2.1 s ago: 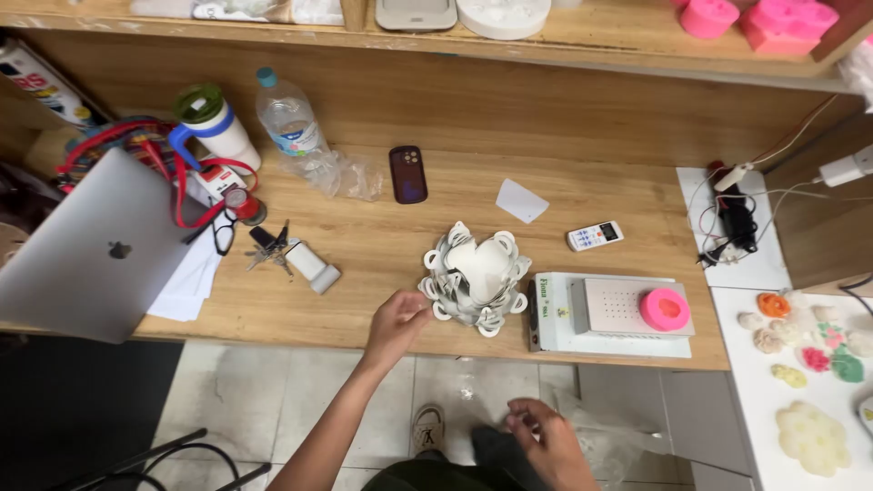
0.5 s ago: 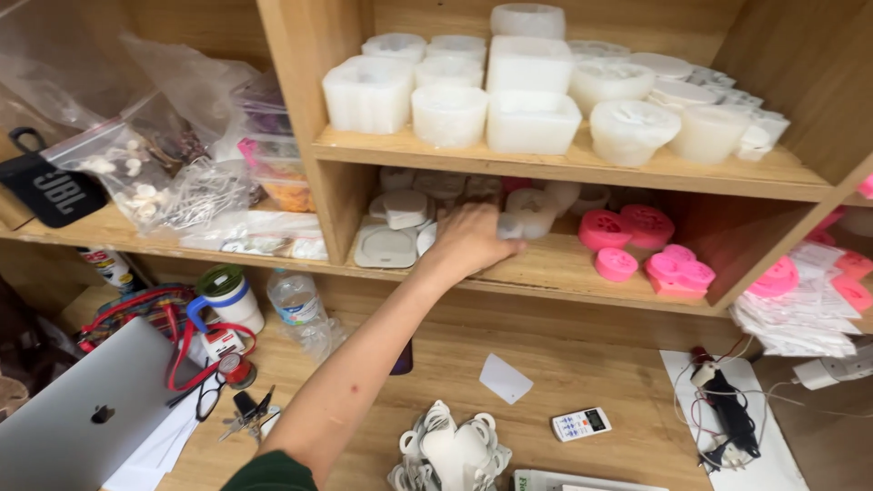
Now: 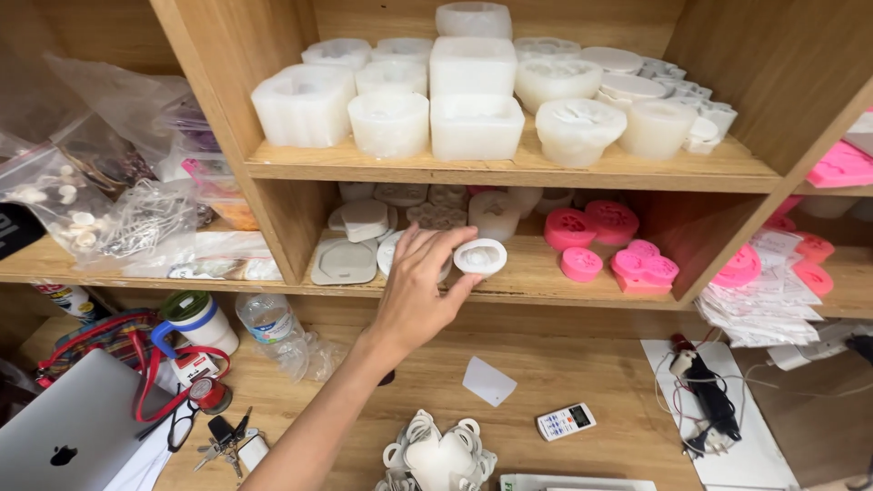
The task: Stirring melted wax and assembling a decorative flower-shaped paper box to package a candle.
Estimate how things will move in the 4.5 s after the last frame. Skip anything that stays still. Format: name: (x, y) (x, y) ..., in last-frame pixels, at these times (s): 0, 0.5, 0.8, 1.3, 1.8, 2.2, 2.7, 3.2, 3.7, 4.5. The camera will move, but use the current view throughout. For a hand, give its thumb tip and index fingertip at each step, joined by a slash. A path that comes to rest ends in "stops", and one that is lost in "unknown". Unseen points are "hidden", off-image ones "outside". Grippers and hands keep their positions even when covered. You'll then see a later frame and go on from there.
small translucent silicone mold: (480, 256) (512, 379) outside outside outside outside outside stops
left hand: (476, 277)/(471, 233) (513, 416)/(500, 347) outside outside outside outside outside outside outside outside

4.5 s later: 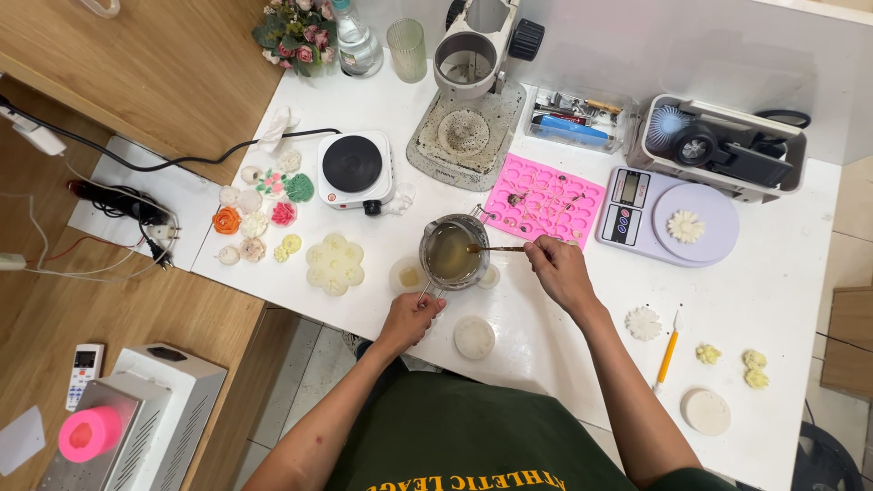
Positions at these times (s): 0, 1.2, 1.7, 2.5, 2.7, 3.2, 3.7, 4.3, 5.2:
long gold spoon: (498, 248) (500, 256) (501, 260) (507, 264) (510, 263) (510, 262) (510, 262) (511, 261) (513, 254)
right hand: (527, 244)/(535, 263) (527, 254)/(532, 268) (530, 257)/(533, 271) (538, 260)/(540, 278) (540, 262)/(542, 278) (541, 260)/(542, 277) (542, 260)/(544, 278) (544, 260)/(546, 279) (551, 254)/(549, 275)

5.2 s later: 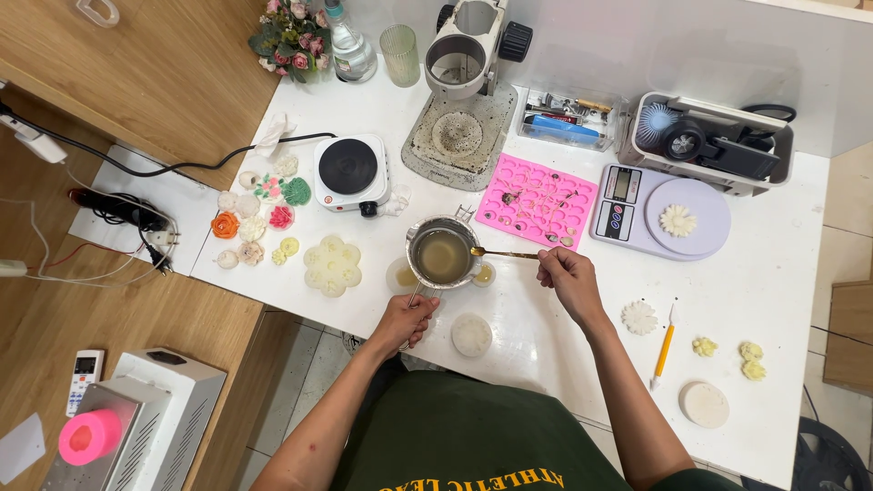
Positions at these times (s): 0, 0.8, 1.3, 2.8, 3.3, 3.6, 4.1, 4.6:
metal wax melting pot: (443, 252) (448, 253) (395, 216) (331, 161) stops
long gold spoon: (506, 254) (504, 246) (463, 204) (383, 164) (372, 186) (403, 162) stops
left hand: (437, 299)/(426, 317) (442, 299)/(432, 318) (400, 265)/(391, 287) (342, 210)/(329, 203) stops
right hand: (542, 252)/(542, 273) (546, 244)/(543, 266) (511, 203)/(499, 220) (420, 163)/(415, 166) (402, 191)/(403, 195) (432, 170)/(433, 183) stops

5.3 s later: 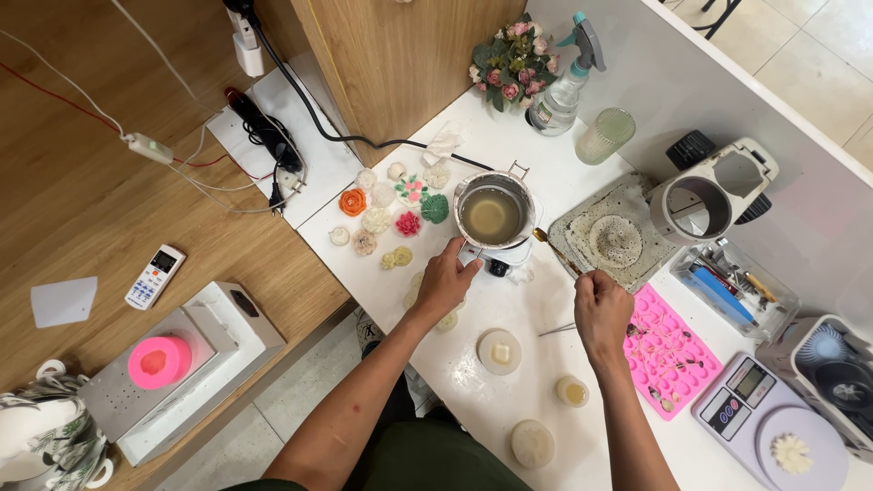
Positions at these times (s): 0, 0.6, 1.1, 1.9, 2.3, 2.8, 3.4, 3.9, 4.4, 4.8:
long gold spoon: (559, 252) (557, 252) (554, 249) (552, 249) (555, 243) (561, 228) (563, 231) (561, 251) (544, 238) (542, 237)
right hand: (588, 278)/(582, 285) (588, 276)/(583, 282) (578, 271)/(578, 283) (578, 265)/(582, 283) (583, 267)/(582, 267) (590, 245)/(592, 243) (597, 256)/(588, 250) (589, 274)/(582, 268) (575, 260)/(567, 262) (571, 256)/(566, 247)

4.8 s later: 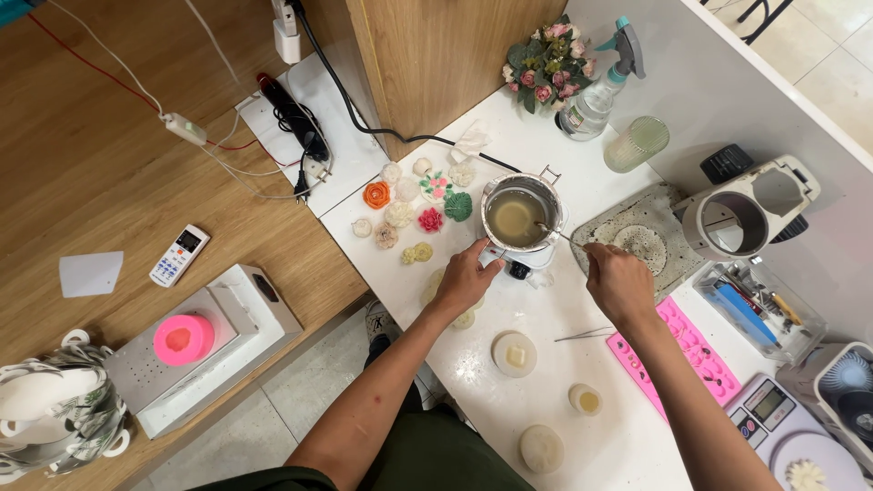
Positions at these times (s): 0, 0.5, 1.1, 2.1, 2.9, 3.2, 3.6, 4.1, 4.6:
long gold spoon: (562, 237) (597, 245) (576, 253) (563, 234) (552, 221) (554, 226) (554, 223) (573, 220) (594, 227)
left hand: (501, 263)/(491, 242) (500, 262)/(491, 243) (499, 263)/(491, 244) (500, 261)/(488, 239) (501, 258)/(492, 237) (502, 258)/(490, 236) (514, 230)/(499, 215) (527, 225)/(529, 226) (514, 204)/(509, 201)
right hand: (591, 258)/(586, 248) (626, 265)/(617, 262) (615, 269)/(602, 272) (601, 240)/(590, 232) (584, 222)/(572, 219) (588, 227)/(576, 223) (588, 229)/(576, 223) (608, 232)/(599, 223) (628, 240)/(621, 230)

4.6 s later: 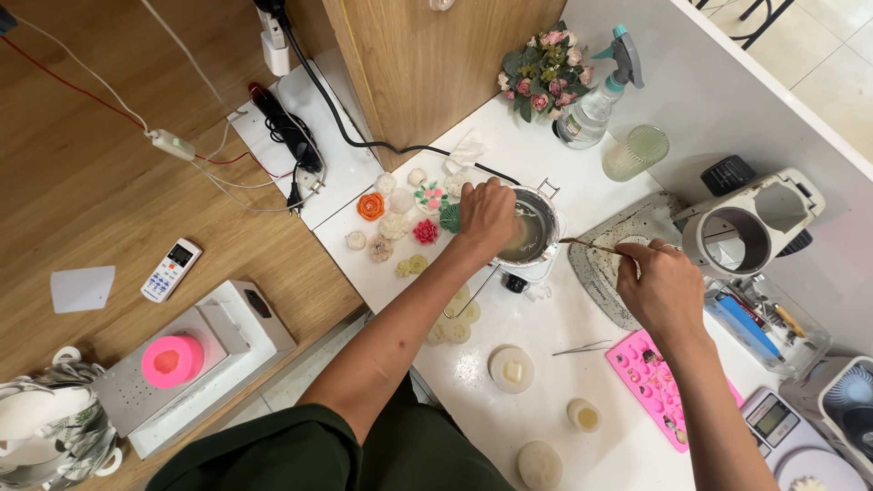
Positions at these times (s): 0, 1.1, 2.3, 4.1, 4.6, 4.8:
long gold spoon: (591, 245) (568, 242) (570, 246) hidden hidden hidden
left hand: (510, 220)/(505, 217) (478, 273)/(476, 270) (480, 277)/(470, 268) unknown
right hand: (626, 261)/(619, 249) (602, 252)/(588, 241) (585, 243)/(594, 221) unknown

